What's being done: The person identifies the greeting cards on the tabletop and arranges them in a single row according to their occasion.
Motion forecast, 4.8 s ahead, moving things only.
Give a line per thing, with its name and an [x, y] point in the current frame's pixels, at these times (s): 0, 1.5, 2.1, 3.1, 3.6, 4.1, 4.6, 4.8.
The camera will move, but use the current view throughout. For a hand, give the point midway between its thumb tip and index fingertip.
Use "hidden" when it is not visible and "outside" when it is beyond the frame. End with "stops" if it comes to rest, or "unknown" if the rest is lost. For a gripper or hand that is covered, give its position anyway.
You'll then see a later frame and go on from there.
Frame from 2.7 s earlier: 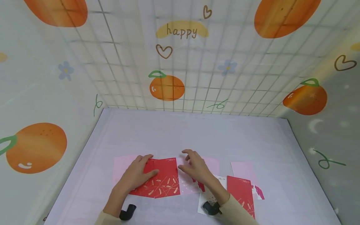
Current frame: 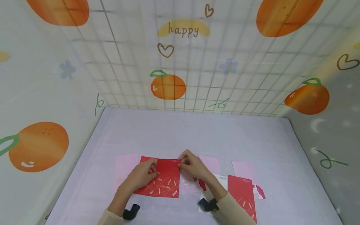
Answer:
red greeting card with gold pattern: [168, 178] [177, 168] [179, 167] [174, 157] [173, 155] [169, 151] [158, 145] [152, 140]
left hand: [157, 172] [163, 170] [165, 173] [162, 164] [162, 163] [157, 157] [146, 151] [140, 146]
right hand: [178, 162] [189, 154] [192, 153] [185, 159] [184, 160] [179, 156] [169, 149] [162, 145]

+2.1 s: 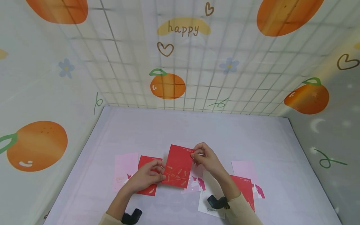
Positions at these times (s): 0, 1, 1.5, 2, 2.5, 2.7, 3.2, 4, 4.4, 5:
red greeting card with gold pattern: [179, 166] [173, 156] [173, 155] [168, 150] [157, 144] [151, 140] [137, 129] [127, 125] stops
left hand: [165, 172] [162, 164] [161, 162] [157, 157] [146, 150] [140, 146] [126, 135] [115, 130] [114, 128] [112, 128]
right hand: [192, 152] [185, 159] [183, 160] [178, 156] [168, 149] [162, 144] [147, 135] [138, 130] [139, 130] [145, 133]

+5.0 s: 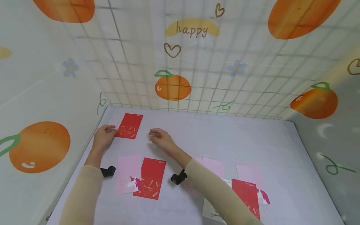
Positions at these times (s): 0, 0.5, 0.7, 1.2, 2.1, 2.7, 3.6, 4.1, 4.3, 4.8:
left hand: [115, 128] [122, 134] [127, 138] [139, 145] [149, 154] [148, 156] [144, 161] [145, 163] stops
right hand: [149, 134] [155, 139] [158, 142] [166, 151] [171, 161] [170, 163] [163, 164] stops

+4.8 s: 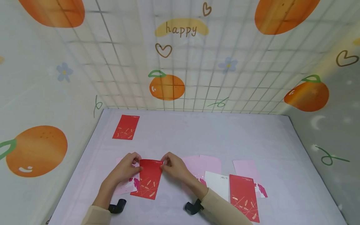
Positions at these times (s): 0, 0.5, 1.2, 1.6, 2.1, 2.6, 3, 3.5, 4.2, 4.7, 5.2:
red greeting card with gold pattern: [148, 179] [148, 179] [153, 177] [160, 173] [169, 168] [175, 162] [176, 163] [173, 159] [170, 154] [167, 149] [160, 141]
left hand: [142, 165] [142, 164] [147, 161] [152, 158] [159, 160] [162, 164] [163, 166] [161, 164] [159, 160] [156, 155] [149, 146]
right hand: [161, 163] [160, 164] [166, 161] [173, 157] [182, 153] [188, 147] [188, 146] [185, 153] [181, 159] [178, 154] [170, 146]

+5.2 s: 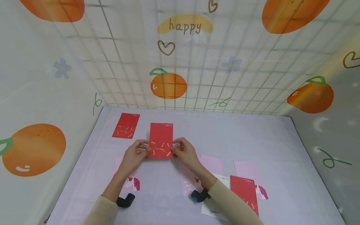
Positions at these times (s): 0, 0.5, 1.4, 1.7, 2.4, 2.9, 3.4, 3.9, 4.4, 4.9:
red greeting card with gold pattern: [161, 141] [151, 128] [147, 127] stops
left hand: [149, 146] [140, 133] [136, 130] [137, 130] [137, 129] [146, 136] [158, 147] [167, 153] [180, 158] [193, 160]
right hand: [171, 146] [161, 134] [155, 131] [155, 131] [157, 131] [167, 134] [179, 142] [192, 148] [205, 154] [222, 158]

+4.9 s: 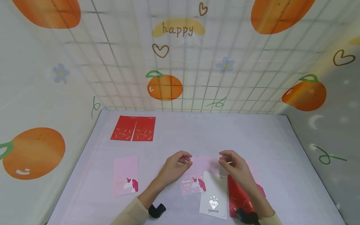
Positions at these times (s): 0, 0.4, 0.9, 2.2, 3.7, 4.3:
red greeting card with gold pattern: [241, 198] [241, 198] [241, 198] [243, 198] [245, 195] [246, 189]
left hand: [190, 160] [204, 166] [218, 170] [229, 179] [229, 179] [229, 174]
right hand: [218, 157] [230, 160] [240, 164] [246, 182] [246, 176] [248, 171]

